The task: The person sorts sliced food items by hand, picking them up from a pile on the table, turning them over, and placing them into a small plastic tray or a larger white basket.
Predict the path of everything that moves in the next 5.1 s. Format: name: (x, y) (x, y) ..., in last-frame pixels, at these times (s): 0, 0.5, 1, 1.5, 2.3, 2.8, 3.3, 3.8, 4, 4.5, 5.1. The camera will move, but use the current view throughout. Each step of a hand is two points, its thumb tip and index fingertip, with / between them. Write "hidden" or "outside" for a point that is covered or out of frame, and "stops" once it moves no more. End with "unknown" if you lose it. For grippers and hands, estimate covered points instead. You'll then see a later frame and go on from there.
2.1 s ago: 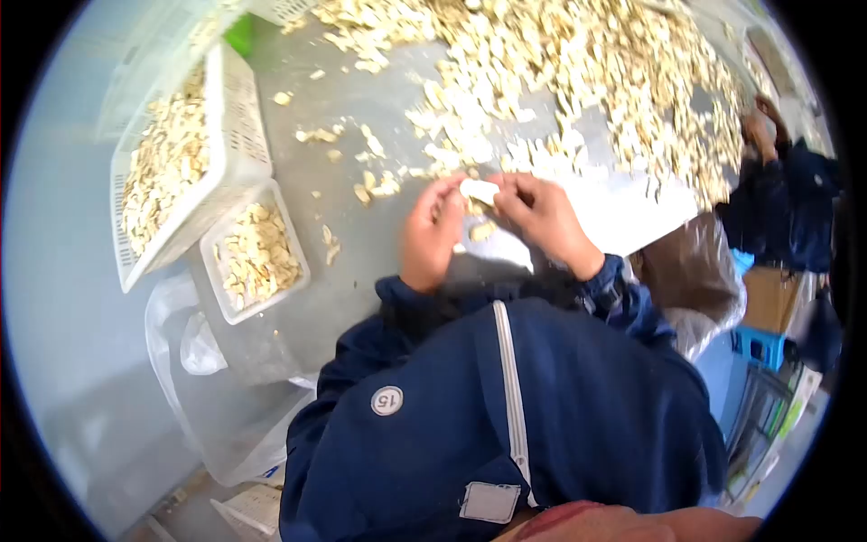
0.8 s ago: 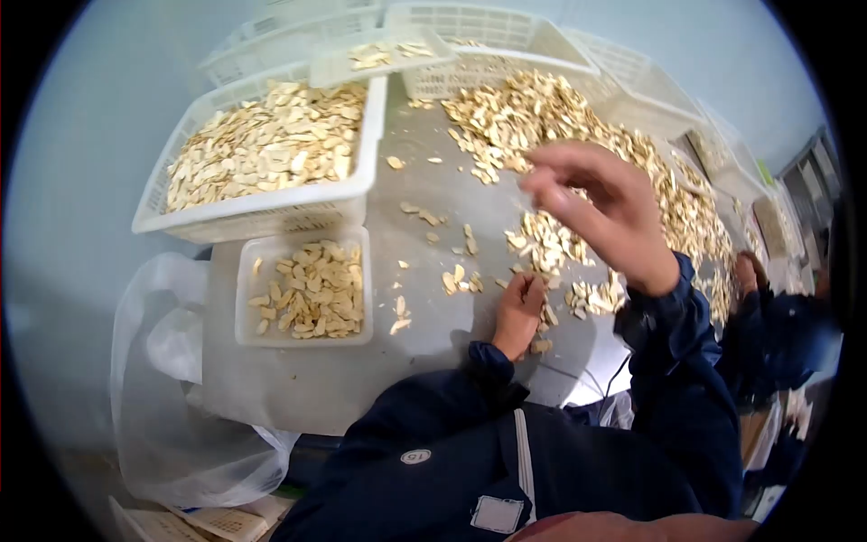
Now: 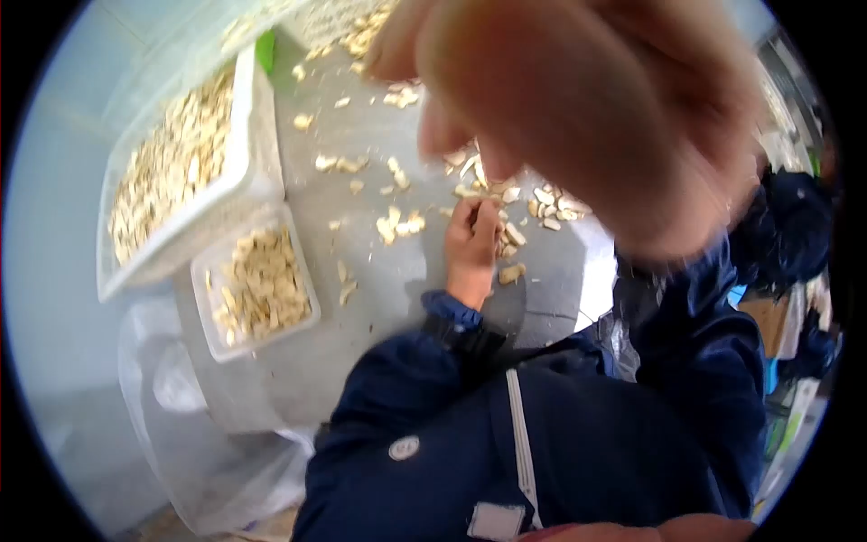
left hand: (493, 207)/(500, 209) (456, 195)/(467, 202) (452, 198)/(459, 193) (452, 200)/(457, 194) (461, 204)/(468, 197) (548, 226)/(555, 226) (551, 235)/(559, 236) (572, 261)/(579, 266) (569, 255)/(578, 259) stops
right hand: (468, 257)/(414, 187) (303, 94)/(293, 89) (309, 84)/(309, 80) (308, 93)/(316, 85) (502, 232)/(476, 195) (600, 182)/(601, 157) (592, 161)/(585, 137) (621, 227)/(616, 211) (604, 188)/(599, 174) (585, 202)/(583, 188) (611, 206)/(600, 191)

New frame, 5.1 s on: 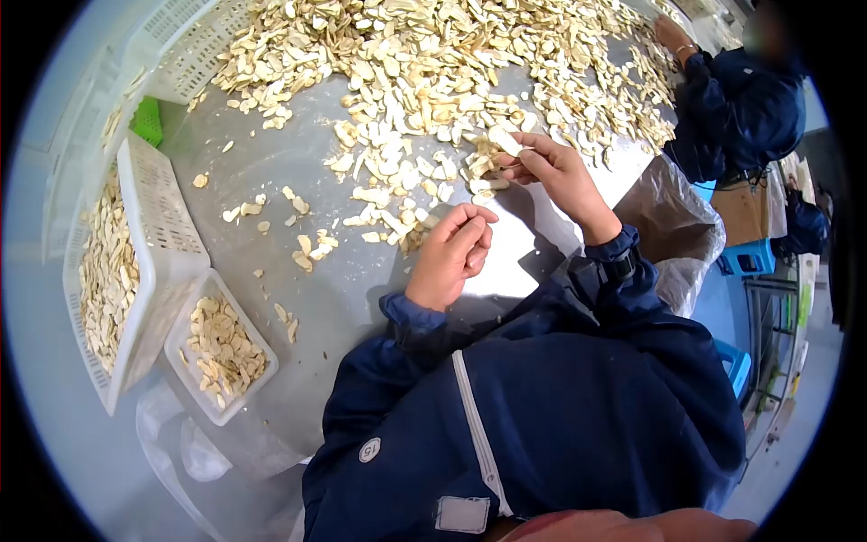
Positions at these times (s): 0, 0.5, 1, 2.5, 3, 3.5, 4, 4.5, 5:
oval pale root slice: hidden hidden hidden hidden (536, 208) (549, 180) hidden hidden hidden
small yellowish root slice: hidden hidden hidden hidden hidden (531, 192) (531, 192) (525, 192) (473, 188)
left hand: (480, 219)/(494, 219) (501, 238)/(515, 249) (500, 235)/(514, 243) (501, 239)/(512, 248) (452, 197)/(500, 203) (477, 222)/(492, 217) (454, 204)/(489, 210) (457, 206)/(490, 214) (528, 286)/(532, 286)
right hand: (523, 151)/(509, 137) (497, 171)/(476, 140) (526, 141)/(536, 113) (521, 173)/(516, 158) (545, 184)/(550, 168) (559, 183)/(555, 172) (553, 186)/(549, 170) (530, 189)/(522, 170) (479, 186)/(469, 171)

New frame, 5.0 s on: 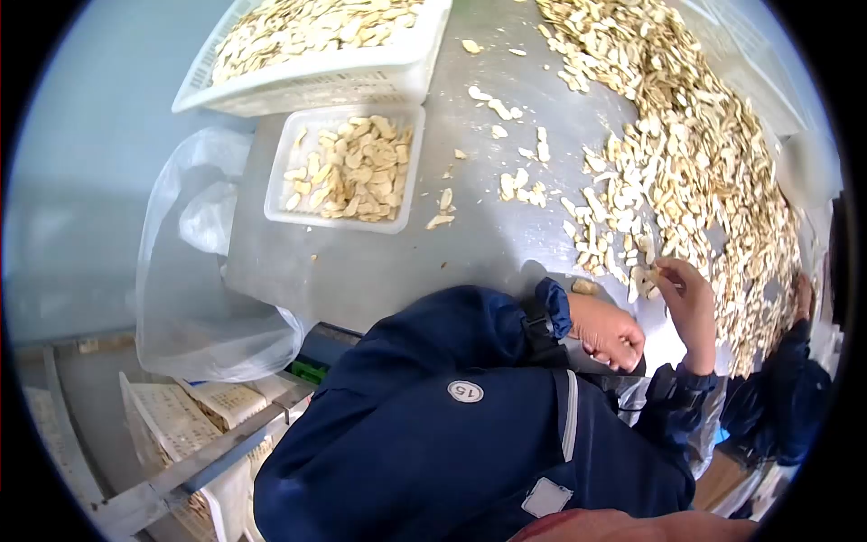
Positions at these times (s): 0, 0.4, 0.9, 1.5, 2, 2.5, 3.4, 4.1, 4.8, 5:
small yellowish root slice: hidden hidden hidden hidden hidden (736, 224) (581, 184) hidden hidden hidden
left hand: (632, 369)/(627, 372) (619, 376)/(618, 374) (642, 325)/(645, 330) (641, 329)/(645, 332) (643, 331)/(644, 335) (644, 331)/(645, 334) (633, 347)/(634, 350) (624, 365)/(620, 367) (641, 327)/(638, 333) (644, 320)/(641, 326)
right hand: (659, 279)/(661, 263) (623, 227)/(612, 204) (712, 282)/(707, 279) (712, 223)/(713, 218) (731, 215)/(738, 204) (728, 217)/(733, 219) (577, 194)/(587, 189) (641, 292)/(641, 265) (698, 244)/(701, 231) (697, 257)/(702, 248)

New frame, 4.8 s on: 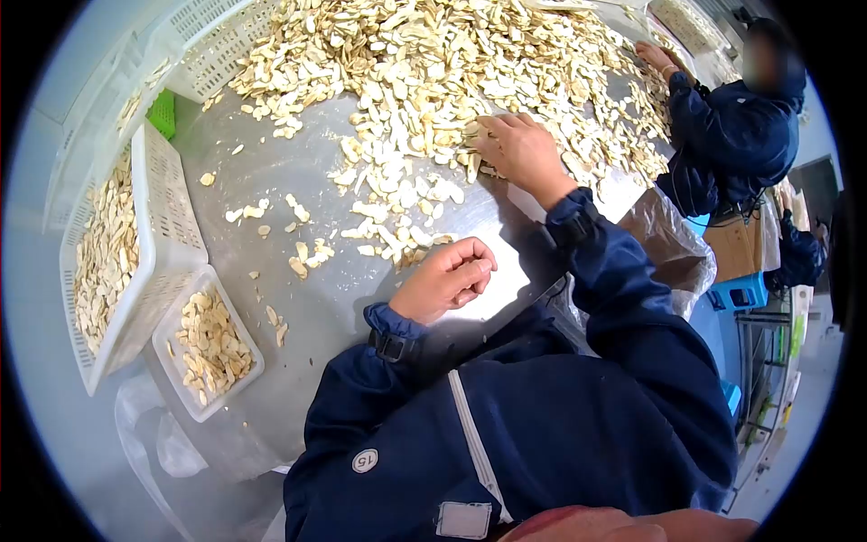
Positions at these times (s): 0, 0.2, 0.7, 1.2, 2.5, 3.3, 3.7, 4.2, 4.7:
small cluster of root slices: hidden hidden hidden hidden (613, 204) (641, 210) hidden hidden hidden
left hand: (488, 265)/(493, 270) (484, 258)/(489, 263) (479, 250)/(486, 255) (480, 251)/(486, 258) (485, 259)/(492, 268) stops
right hand: (488, 140)/(483, 126) (502, 148)/(501, 136) (548, 168)/(532, 157) (480, 174)/(474, 163) (627, 204)/(622, 191) (641, 205)/(646, 195) (537, 128)/(537, 110) (564, 176)/(552, 158) (554, 163)/(553, 145)

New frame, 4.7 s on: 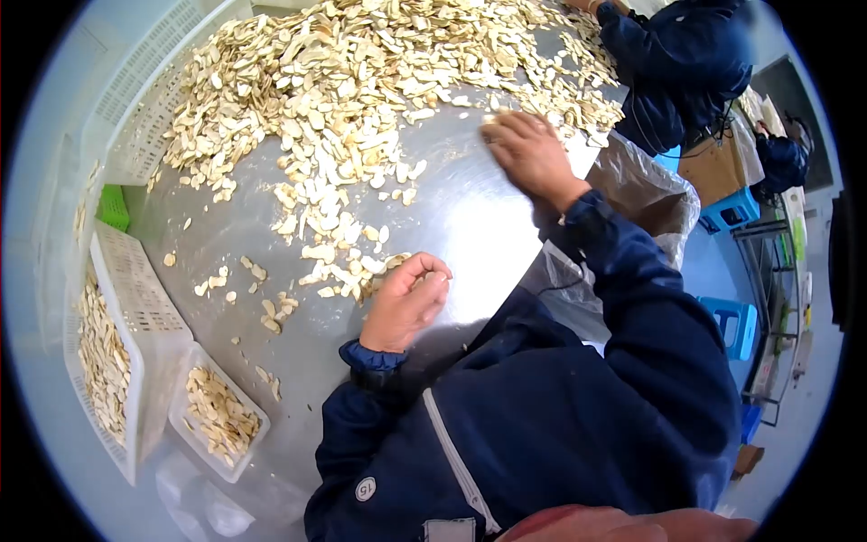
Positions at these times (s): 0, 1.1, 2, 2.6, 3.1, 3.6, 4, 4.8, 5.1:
small pale root slice: hidden hidden (437, 77) (276, 269) hidden hidden hidden hidden hidden
left hand: (440, 275)/(445, 275) (459, 292)/(466, 290) (456, 289)/(464, 289) (461, 292)/(464, 293) (466, 297)/(471, 294) (463, 299)/(469, 296) (468, 294)/(467, 295) (460, 289)/(469, 288) (450, 281)/(460, 276)
right hand: (493, 146)/(488, 128) (496, 85)/(486, 79) (440, 80)/(443, 72) (284, 275)/(270, 264) (376, 81)/(375, 76) (374, 122)/(378, 112) (296, 215)/(292, 205) (425, 166)/(405, 147) (433, 155)/(423, 145)

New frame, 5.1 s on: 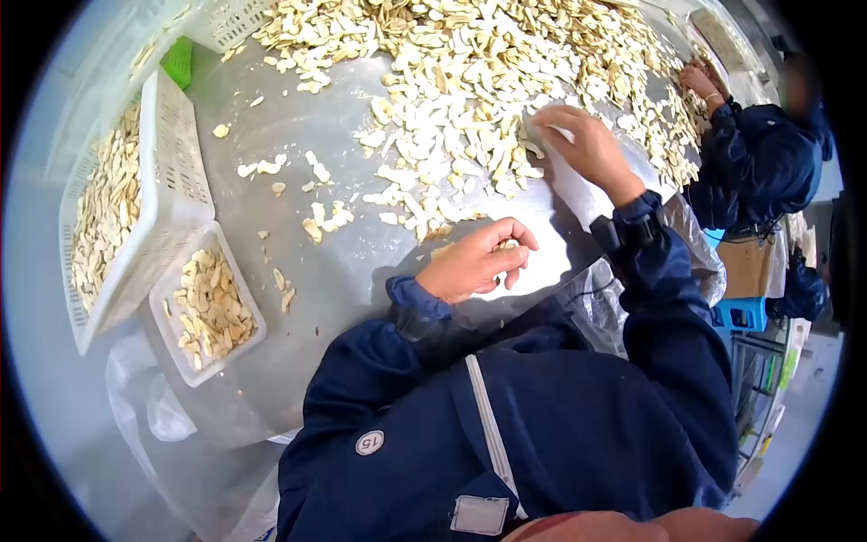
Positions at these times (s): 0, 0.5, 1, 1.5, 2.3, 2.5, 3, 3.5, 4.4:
handful of pale root slices: (508, 245) (504, 249) (499, 253) (495, 257) (485, 249) (487, 252) (485, 241) (484, 234) (471, 225)
left hand: (527, 252)/(534, 252) (521, 241)/(527, 248) (520, 237)/(527, 246) (512, 223)/(524, 240) (498, 212)/(514, 222) (505, 216)/(518, 227) (480, 192)/(513, 214) (475, 193)/(508, 213) (448, 178)/(492, 195)
right hand: (544, 135)/(537, 122) (503, 136)/(500, 124) (511, 139)/(505, 129) (489, 155)/(495, 150) (528, 159)/(518, 141) (552, 147)/(543, 128) (520, 173)/(515, 168) (497, 156)/(499, 147) (455, 150)/(446, 145)

